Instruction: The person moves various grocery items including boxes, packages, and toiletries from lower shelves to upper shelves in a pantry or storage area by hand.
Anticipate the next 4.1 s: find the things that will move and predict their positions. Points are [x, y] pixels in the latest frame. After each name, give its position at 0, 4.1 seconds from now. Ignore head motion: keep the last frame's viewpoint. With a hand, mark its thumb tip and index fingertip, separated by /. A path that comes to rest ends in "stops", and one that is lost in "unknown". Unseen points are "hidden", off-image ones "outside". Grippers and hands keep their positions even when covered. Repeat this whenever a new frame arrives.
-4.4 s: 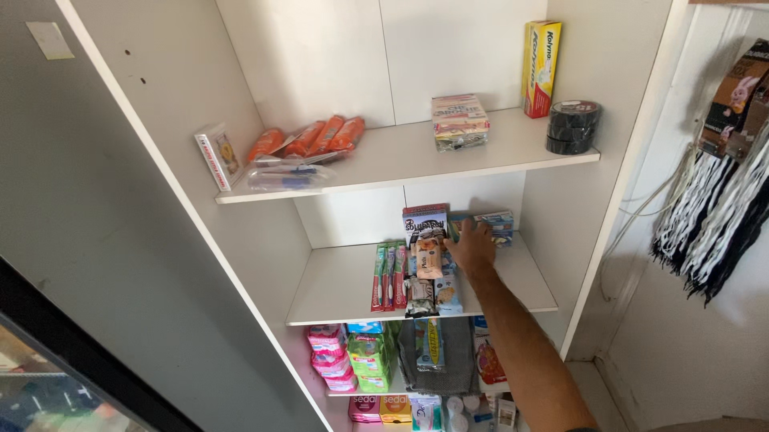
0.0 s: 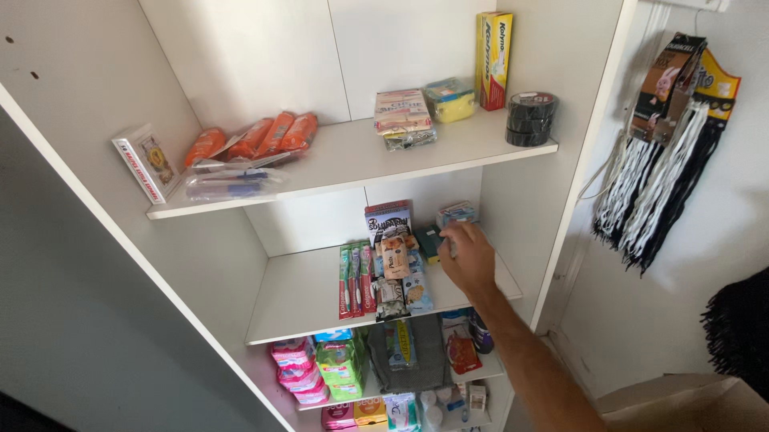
green and yellow sponge pack: [430, 242] [461, 128]
right hand: [448, 240]/[441, 234] [409, 307]/[421, 279]

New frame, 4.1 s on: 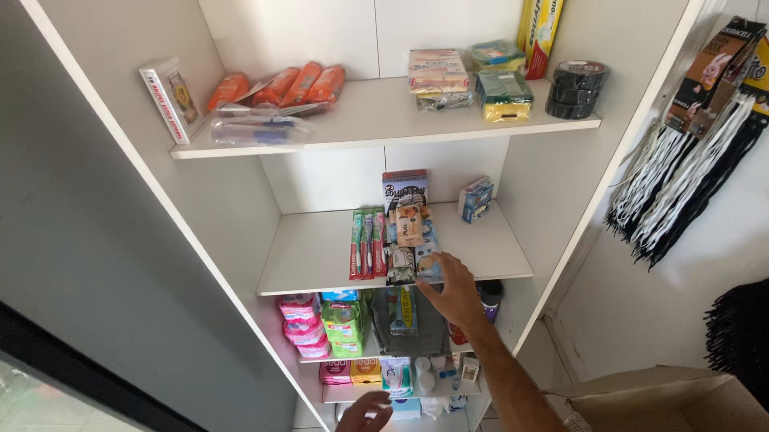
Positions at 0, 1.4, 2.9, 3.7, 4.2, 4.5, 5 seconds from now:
black and white Lux soap pack: [400, 265] [396, 278] [377, 154] [388, 115] [391, 104] stops
light blue oat soap multipack: [428, 263] [426, 280] [479, 294] [485, 289] [456, 201] [389, 97] [372, 53]
right hand: [416, 281]/[431, 254] [418, 302]/[431, 273] [472, 320]/[496, 291] [475, 316]/[495, 278] [441, 231]/[488, 182] [379, 143]/[423, 69] [421, 94]/[419, 53]

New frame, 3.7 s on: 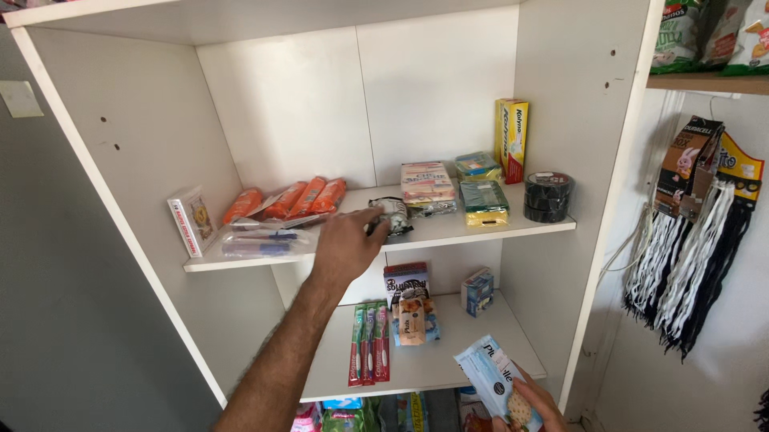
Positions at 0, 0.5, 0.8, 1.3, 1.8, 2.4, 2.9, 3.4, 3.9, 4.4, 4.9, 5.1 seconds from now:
light blue oat soap multipack: [501, 386] [452, 297] [380, 208] [371, 166] [394, 180] [395, 173] [388, 180] stops
purple toothbrush pack: [369, 343] [369, 343] [369, 343] [369, 343] [369, 343] [369, 343] [369, 343] [369, 343] [369, 343] [368, 333] [372, 340] [356, 331]
left hand: [388, 222]/[383, 208] [403, 281]/[398, 218] [390, 244]/[373, 176] [387, 184]/[361, 141] [400, 190]/[382, 164] [403, 177]/[391, 167] [410, 192]/[394, 198] [374, 256]/[382, 227] [376, 382]/[365, 344] [362, 389]/[363, 365] [335, 376]/[339, 364] [316, 412]/[318, 388]
right hand: [494, 420]/[511, 373] [444, 328]/[483, 278] [380, 246]/[415, 184] [418, 200]/[414, 168] [416, 205]/[417, 193] [416, 211]/[419, 204] [420, 207]/[424, 200] [442, 256]/[434, 235] [390, 384]/[386, 356] [382, 381]/[375, 361] [381, 384]/[377, 369] [389, 373]/[383, 359]

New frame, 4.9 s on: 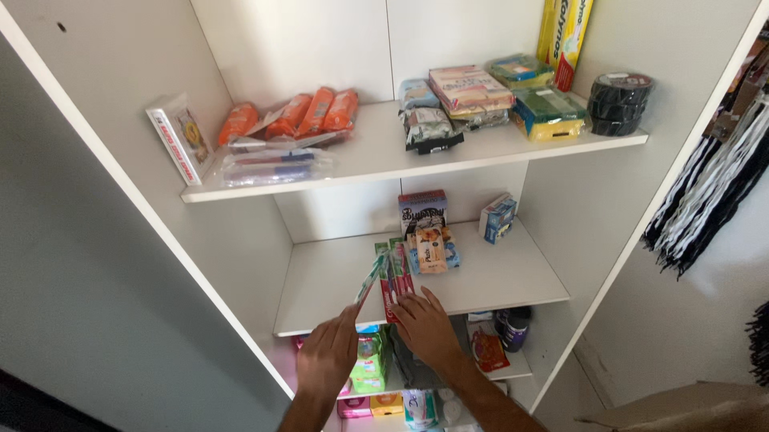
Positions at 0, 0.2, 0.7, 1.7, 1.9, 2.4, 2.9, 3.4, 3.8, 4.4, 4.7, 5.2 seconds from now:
green toothbrush pack: [369, 282] [381, 290] [374, 156] [398, 137] stops
purple toothbrush pack: [388, 281] [372, 274] [389, 300] [467, 249] [404, 198] [373, 171] [372, 150] [369, 139] stops
pink toothbrush pack: [402, 268] [402, 268] [402, 268] [402, 268] [402, 268] [402, 268] [402, 268] [402, 268] [402, 268] [399, 279] [397, 294] [415, 294]
left hand: [353, 320]/[357, 308] [344, 363]/[345, 341] [338, 213]/[366, 178] [407, 254]/[408, 207] [409, 233]/[414, 208] [353, 203]/[370, 176] [368, 205]/[379, 192] [380, 200]/[380, 170] [391, 266]/[391, 245] [401, 334]/[409, 310] [392, 336]/[400, 317] [403, 365]/[397, 342]
right hand: [396, 322]/[390, 307] [404, 311]/[398, 298] [418, 323]/[412, 308] [493, 343]/[512, 295] [444, 254]/[441, 233] [417, 225]/[417, 200] [404, 219]/[399, 192] [401, 208]/[393, 170] [432, 245]/[428, 220] [416, 331]/[408, 314] [420, 328]/[410, 311] [423, 337]/[415, 321]

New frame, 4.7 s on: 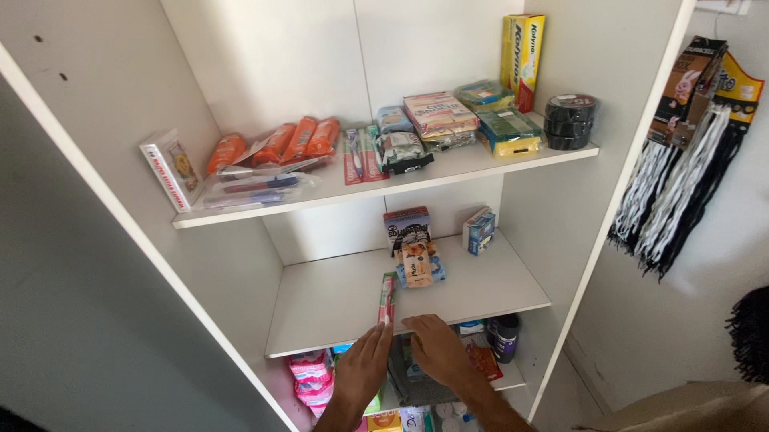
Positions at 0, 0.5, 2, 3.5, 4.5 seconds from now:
pink toothbrush pack: [386, 304] [393, 292] [367, 130] [364, 154] [364, 154]
left hand: [384, 347]/[390, 327] [388, 362]/[381, 339] [357, 173]/[368, 123] [429, 292]/[404, 259] [425, 299]/[419, 267]
right hand: [411, 337]/[400, 321] [414, 346]/[406, 331] [407, 349]/[401, 333] stops

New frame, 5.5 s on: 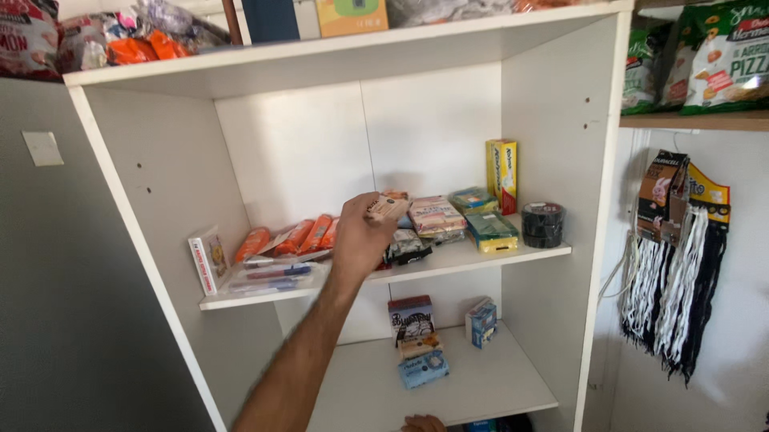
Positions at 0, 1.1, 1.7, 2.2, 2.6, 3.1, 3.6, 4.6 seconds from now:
small blue soap pack: [424, 368] [424, 368] [423, 360] [424, 375] [431, 375] [393, 231] [396, 224] [399, 222]
left hand: [389, 222]/[379, 195] [392, 214]/[391, 199] [418, 378]/[410, 346] [419, 395]/[412, 364] [426, 396]/[418, 359] [400, 243]/[380, 217] [410, 236]/[389, 217] [400, 249]/[389, 213]
right hand: outside/[400, 428] outside/[399, 425] outside/[402, 419] outside/[421, 412] outside/[427, 407] outside/[422, 414] stops

